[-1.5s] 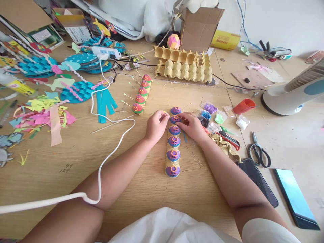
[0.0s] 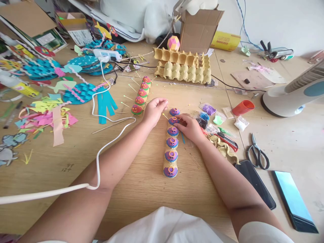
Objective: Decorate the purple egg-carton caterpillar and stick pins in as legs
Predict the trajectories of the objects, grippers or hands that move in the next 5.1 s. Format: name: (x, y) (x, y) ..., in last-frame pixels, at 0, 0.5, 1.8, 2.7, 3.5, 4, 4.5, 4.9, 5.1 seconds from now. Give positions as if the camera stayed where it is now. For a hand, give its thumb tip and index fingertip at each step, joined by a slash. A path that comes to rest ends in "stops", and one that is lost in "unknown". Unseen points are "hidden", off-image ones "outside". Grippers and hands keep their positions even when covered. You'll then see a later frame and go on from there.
small bag of yellow beads: hidden hidden hidden (193, 142) (193, 142) (193, 142) (195, 138) (182, 149) (182, 148)
left hand: (169, 101)/(167, 101) (169, 101)/(166, 102) (158, 114)/(156, 113) (165, 132)/(165, 129) (165, 132)/(166, 129) (164, 131)/(164, 127) (166, 132)/(166, 130) (174, 144)/(177, 144) (175, 145)/(177, 146)
right hand: (175, 124)/(173, 118) (175, 124)/(173, 118) (178, 119)/(176, 113) (198, 158)/(197, 157) (204, 136)/(198, 128) (190, 144)/(194, 135) (193, 136)/(196, 133) (179, 149)/(184, 144) (179, 149)/(184, 140)

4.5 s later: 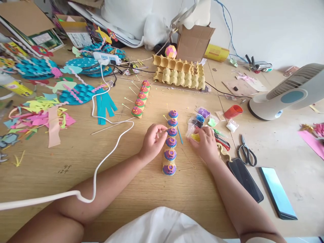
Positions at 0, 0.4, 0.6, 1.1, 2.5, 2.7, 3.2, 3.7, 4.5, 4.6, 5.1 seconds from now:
small bag of yellow beads: (193, 137) (184, 146) (184, 146) (184, 145) (184, 147) (184, 147) (190, 142) (192, 140) stops
wooden toothpick: hidden hidden hidden hidden hidden hidden hidden hidden (182, 138) (180, 135) (172, 137)
left hand: (166, 133)/(166, 130) (174, 144)/(177, 143) (175, 144)/(177, 145) (175, 146)/(176, 148) (178, 147)/(178, 148) (178, 148)/(179, 148) (172, 136)/(174, 138) (173, 138)/(170, 139) (170, 133)/(172, 137) (169, 132)/(172, 136) (168, 132)/(171, 136)
right hand: (190, 137)/(193, 134) (179, 148)/(183, 144) (179, 148)/(182, 140) (179, 151)/(180, 138) (177, 150)/(179, 148) (177, 150)/(179, 150) (186, 141)/(187, 144) (194, 138)/(189, 134) (187, 140)/(182, 139) (184, 139)/(179, 138) (173, 140)/(172, 141)

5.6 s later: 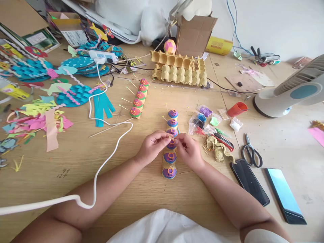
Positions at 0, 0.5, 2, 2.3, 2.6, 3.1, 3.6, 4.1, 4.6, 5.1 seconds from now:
wooden toothpick: (174, 138) (173, 140) (173, 139) (173, 140) (172, 141) (172, 140) (172, 141) (181, 134) (182, 131) (182, 131)
tiny yellow bead: (170, 137) (171, 139) (171, 138) (170, 139) (170, 139) (170, 140) (170, 140) (184, 132) stops
left hand: (170, 138)/(172, 137) (171, 140)/(172, 140) (170, 140)/(171, 136) (171, 141)/(172, 137) (169, 140)/(172, 138) (169, 140)/(171, 138) (170, 142)/(171, 140) (162, 134)/(167, 130) (166, 135)/(169, 127) (166, 135)/(170, 131)
right hand: (175, 140)/(174, 141) (174, 142)/(173, 144) (174, 142)/(172, 145) (174, 142)/(171, 144) (173, 144)/(170, 144) (173, 144)/(171, 145) (174, 144)/(171, 145) (181, 135)/(179, 137) (180, 132)/(177, 131) (181, 132)/(177, 131)

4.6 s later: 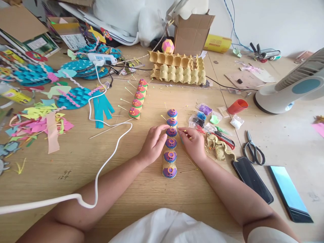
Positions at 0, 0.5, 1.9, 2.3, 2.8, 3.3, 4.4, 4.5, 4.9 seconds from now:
purple egg-carton caterpillar: (171, 144) (171, 149) (169, 156) stops

